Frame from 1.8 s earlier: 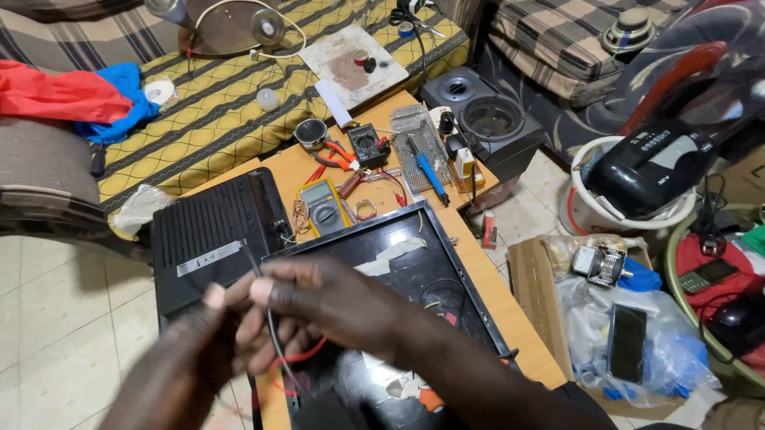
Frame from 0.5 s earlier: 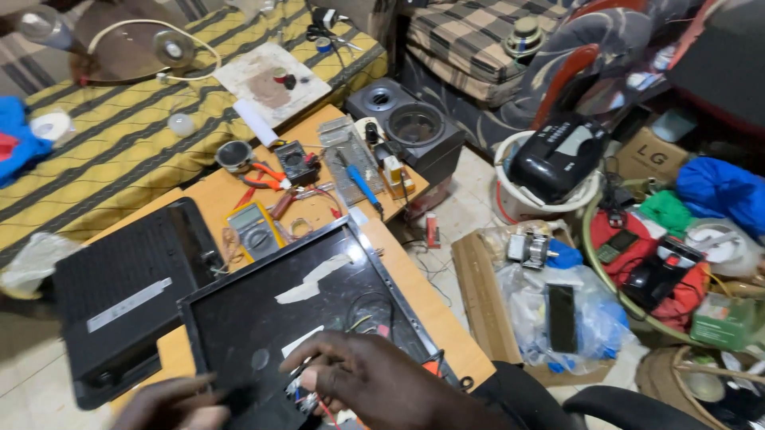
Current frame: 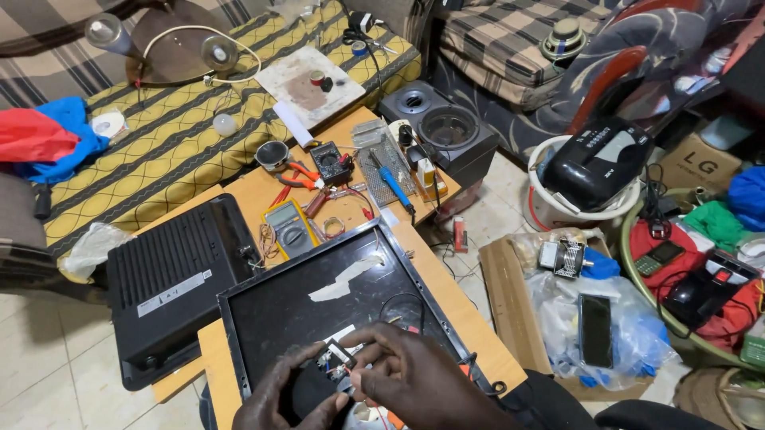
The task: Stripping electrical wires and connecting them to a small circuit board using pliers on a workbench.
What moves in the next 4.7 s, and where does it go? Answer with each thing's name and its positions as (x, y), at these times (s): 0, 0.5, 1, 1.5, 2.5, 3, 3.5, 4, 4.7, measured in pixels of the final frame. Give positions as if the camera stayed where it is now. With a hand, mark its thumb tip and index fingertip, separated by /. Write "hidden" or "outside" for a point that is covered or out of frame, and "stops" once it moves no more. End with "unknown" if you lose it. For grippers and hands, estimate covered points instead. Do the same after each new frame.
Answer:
small black junction box with cable: (317, 377) (315, 385) (301, 392) (307, 396) (303, 402) (305, 401) (305, 400) stops
thin red wire: (350, 374) (343, 364) (331, 378) (334, 378) (321, 393) (324, 387) (328, 382) stops
left hand: (346, 389)/(324, 346) (313, 426)/(295, 364) (328, 394)/(304, 351) (330, 387)/(319, 373) (321, 392)/(307, 386) (320, 390)/(311, 388) (323, 389)/(314, 388) (318, 388)/(308, 385) (315, 388)/(299, 387)
right hand: (354, 371)/(343, 345) (350, 359)/(340, 352) (338, 382)/(338, 387) (335, 381)/(344, 383) (329, 401)/(339, 408) (344, 376)/(349, 387) (354, 386)/(353, 387) (341, 397)/(345, 397) (334, 382)/(336, 392)

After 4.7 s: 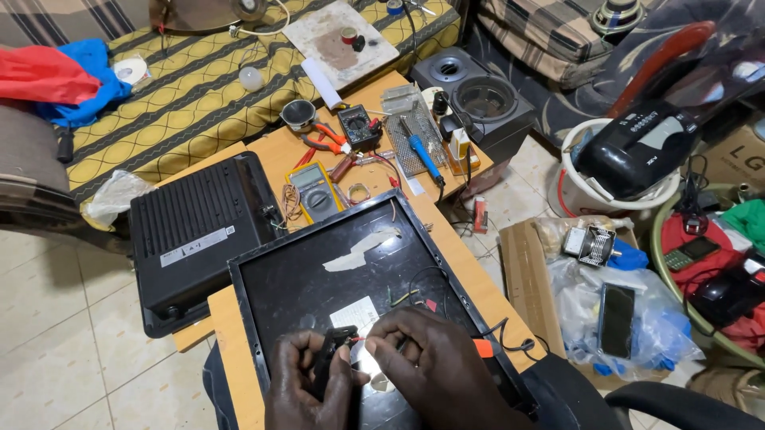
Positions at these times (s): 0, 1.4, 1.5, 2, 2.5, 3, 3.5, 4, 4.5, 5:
small black junction box with cable: (331, 356) (334, 355) (335, 355) (335, 357) (333, 356) (339, 353) (338, 354) (339, 350) (345, 344) (339, 351)
thin red wire: (360, 340) (382, 347) (371, 343) (389, 350) (398, 363) (403, 365) (386, 379) (369, 394) (385, 390) (370, 370)
right hand: (370, 345)/(370, 356) (372, 352)/(374, 332) (372, 344)/(373, 337) (359, 346)/(367, 353) (364, 335)/(371, 342) (366, 333)/(375, 344) (368, 333)/(366, 341) (363, 336)/(360, 348) (374, 334)/(369, 345) (367, 340)/(366, 349)

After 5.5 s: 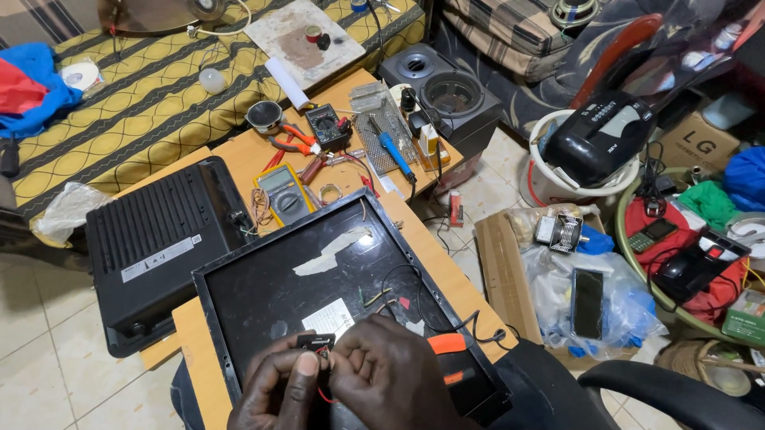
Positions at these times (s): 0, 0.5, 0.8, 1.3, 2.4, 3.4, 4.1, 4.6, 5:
small black junction box with cable: (311, 350) (293, 373) (296, 368) (295, 366) (307, 366) (303, 358) (306, 369) (298, 352) (299, 353)
thin red wire: (325, 397) (340, 381) (365, 372) (363, 374) (364, 377) (348, 396) (339, 407) (266, 412) (275, 420)
left hand: (313, 358)/(325, 362) (315, 364)/(317, 360) (314, 361)/(318, 353) (317, 356)/(321, 351) (305, 352)/(314, 357) (313, 360)/(314, 330) (337, 381)/(314, 358) (309, 362)/(302, 358) (299, 360)/(302, 361)
right hand: (336, 362)/(339, 365) (330, 354)/(316, 341) (339, 334)/(327, 336) (335, 338)/(331, 344) (342, 347)/(343, 353) (337, 351)/(330, 340) (322, 359)/(310, 346) (325, 350)/(326, 343) (325, 355)/(322, 352)

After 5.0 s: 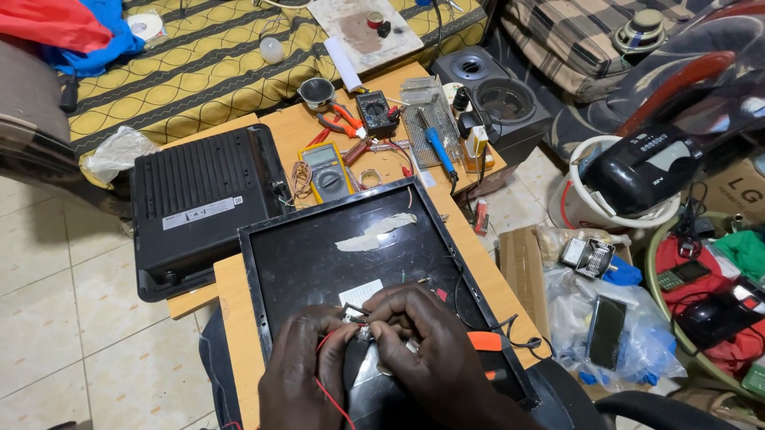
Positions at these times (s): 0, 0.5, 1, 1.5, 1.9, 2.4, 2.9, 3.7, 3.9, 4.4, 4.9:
thin red wire: (320, 382) (309, 368) (390, 380) (426, 338) (424, 337) (424, 341) (413, 369) (331, 371) (327, 367) (294, 356) (316, 368)
left hand: (347, 330)/(349, 331) (343, 322)/(344, 328) (371, 343)/(358, 308) (368, 337)/(359, 306) (371, 338)/(364, 306) (373, 340)/(363, 306) (364, 338)/(355, 324) (361, 332)/(369, 329) (360, 330)/(367, 332) (345, 322)/(351, 324) (343, 328)/(342, 321)
right hand: (377, 328)/(372, 325) (362, 349)/(359, 339) (381, 311)/(376, 307) (397, 301)/(391, 300) (399, 297)/(399, 297) (399, 294)/(397, 299) (382, 337)/(390, 337) (373, 319)/(366, 308) (373, 320)/(368, 312) (380, 314)/(371, 304) (383, 321)/(383, 316)

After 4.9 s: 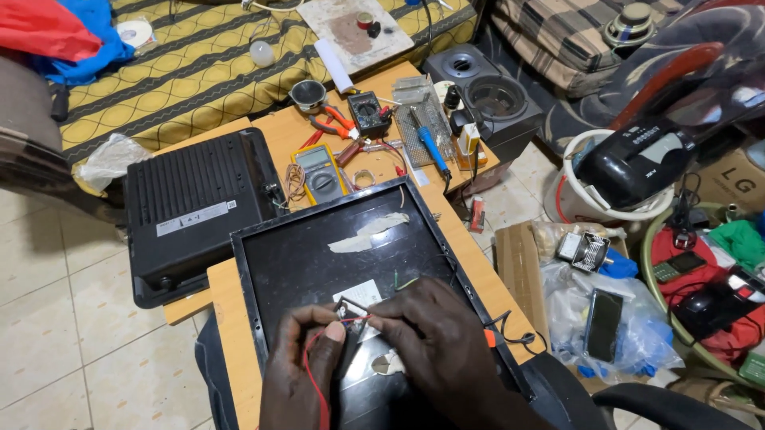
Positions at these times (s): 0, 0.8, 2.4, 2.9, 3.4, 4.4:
small black junction box with cable: (347, 330) (332, 332) (337, 333) (356, 326) (349, 330) (350, 313)
thin red wire: (310, 373) (476, 409) hidden hidden (525, 349) hidden
left hand: (336, 331)/(335, 325) (347, 350)/(320, 288) (349, 352)/(333, 307) (367, 345)/(352, 303) (351, 352)/(346, 304) (355, 335)/(346, 290)
right hand: (373, 323)/(374, 318) (488, 386)/(484, 392) unknown

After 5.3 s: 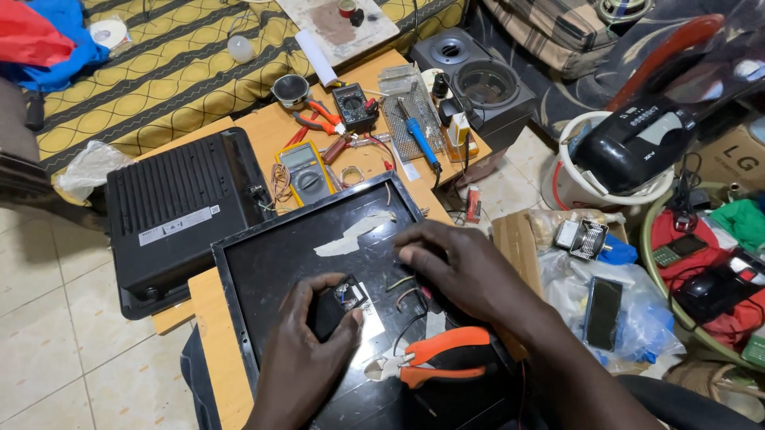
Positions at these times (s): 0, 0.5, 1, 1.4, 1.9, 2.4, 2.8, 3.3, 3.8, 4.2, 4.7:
small black junction box with cable: (336, 305) (345, 305) (330, 288) (326, 287) (323, 285) (335, 283) (345, 286) (361, 302) (371, 301) stops
left hand: (355, 313)/(344, 284) (362, 311)/(356, 281) (314, 278)/(331, 274) (311, 275)/(330, 278) (306, 276)/(327, 283) (317, 273)/(343, 270) (337, 274)/(356, 265) (380, 306)/(368, 271) (385, 314)/(373, 270) stops
right hand: (404, 252)/(392, 246) (408, 279)/(406, 273) (388, 307)/(385, 299) (363, 359)/(354, 341) (350, 371)/(340, 355) (383, 301)/(388, 287) (382, 298)/(377, 282) (388, 297)/(392, 284) (409, 304)/(401, 281) (406, 302)/(406, 290) (403, 293)/(406, 288)

